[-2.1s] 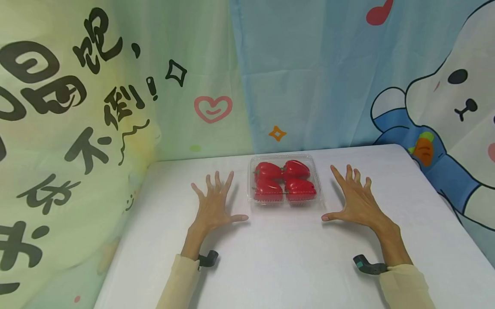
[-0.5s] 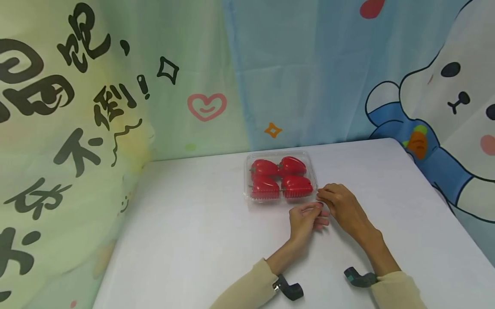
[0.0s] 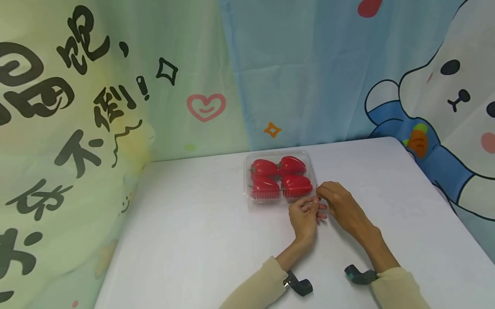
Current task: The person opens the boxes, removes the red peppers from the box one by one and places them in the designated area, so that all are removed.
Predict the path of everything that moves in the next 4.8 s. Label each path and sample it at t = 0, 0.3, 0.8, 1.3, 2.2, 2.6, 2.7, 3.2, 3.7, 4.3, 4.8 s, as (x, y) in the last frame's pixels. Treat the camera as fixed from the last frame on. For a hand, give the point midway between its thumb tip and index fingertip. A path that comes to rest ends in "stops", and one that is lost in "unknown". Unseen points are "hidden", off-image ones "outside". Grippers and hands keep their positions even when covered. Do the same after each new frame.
clear plastic clamshell box: (280, 179) (280, 179) (280, 178) (279, 177) (281, 173) (282, 172) (283, 172) (279, 180) (276, 188) (282, 195) (281, 194)
red bell pepper: (297, 186) (297, 186) (297, 186) (297, 186) (297, 186) (297, 186) (297, 186) (295, 197) (292, 211) (301, 217) (301, 217)
red bell pepper: (292, 166) (292, 166) (292, 166) (292, 166) (292, 166) (292, 166) (292, 166) (289, 176) (288, 188) (295, 192) (295, 192)
left hand: (323, 197) (322, 195) (322, 196) (321, 196) (257, 189) (252, 190) (253, 191) (251, 206) (246, 217) (253, 226) (250, 221)
right hand: (325, 196) (324, 194) (325, 193) (319, 183) (327, 149) (326, 147) (326, 147) (323, 138) (309, 132) (307, 153) (317, 148)

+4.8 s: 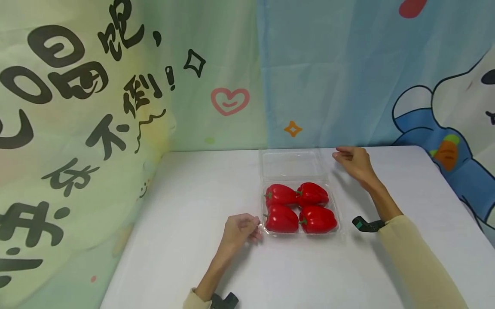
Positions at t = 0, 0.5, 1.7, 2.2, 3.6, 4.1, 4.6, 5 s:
left hand: (264, 220) (258, 193) (267, 187) stops
right hand: (338, 152) (343, 164) (326, 211) (324, 216) (322, 217) (322, 215) stops

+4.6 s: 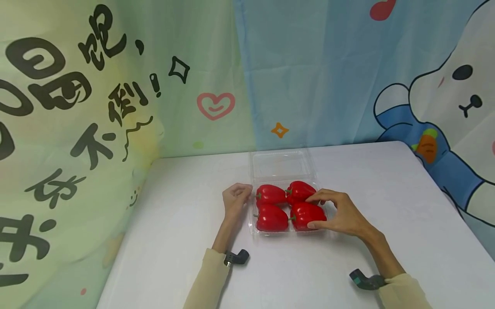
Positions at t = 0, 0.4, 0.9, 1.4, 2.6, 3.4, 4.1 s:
red bell pepper: (309, 216) (309, 216) (309, 215) (310, 214) (324, 198) (338, 179) (344, 175)
right hand: (312, 211) (312, 209) (314, 208) (315, 207) (330, 193) (346, 175) (352, 170)

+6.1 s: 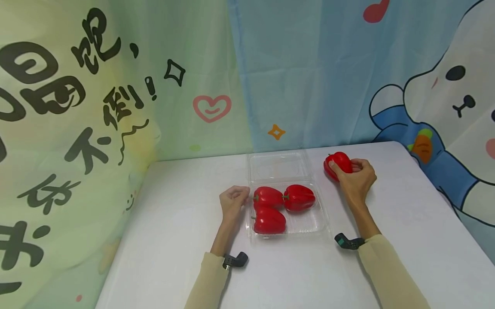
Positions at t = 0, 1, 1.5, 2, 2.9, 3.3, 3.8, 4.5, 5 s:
right hand: (346, 161) (344, 160) (343, 159) (342, 161) (348, 162) (354, 158) (331, 165) (310, 182) (304, 190)

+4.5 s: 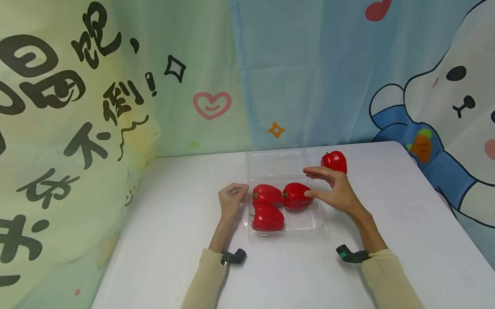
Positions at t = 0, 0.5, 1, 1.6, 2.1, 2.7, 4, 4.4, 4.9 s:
right hand: (310, 180) (304, 188) (302, 191) (302, 191) (301, 192) (301, 195) (302, 188) stops

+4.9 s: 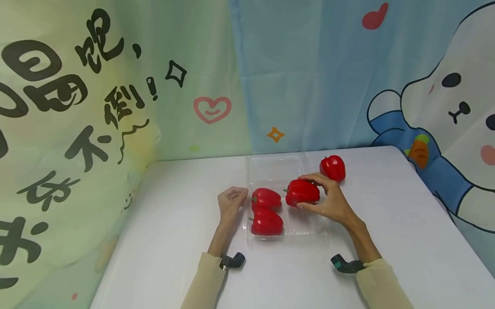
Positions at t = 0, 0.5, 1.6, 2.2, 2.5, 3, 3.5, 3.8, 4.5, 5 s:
red bell pepper: (302, 193) (307, 191) (317, 186) (325, 184) (332, 181) (349, 175) (356, 172) (361, 171) stops
right hand: (304, 190) (308, 188) (320, 183) (327, 180) (335, 177) (350, 170) (360, 166) (365, 164) stops

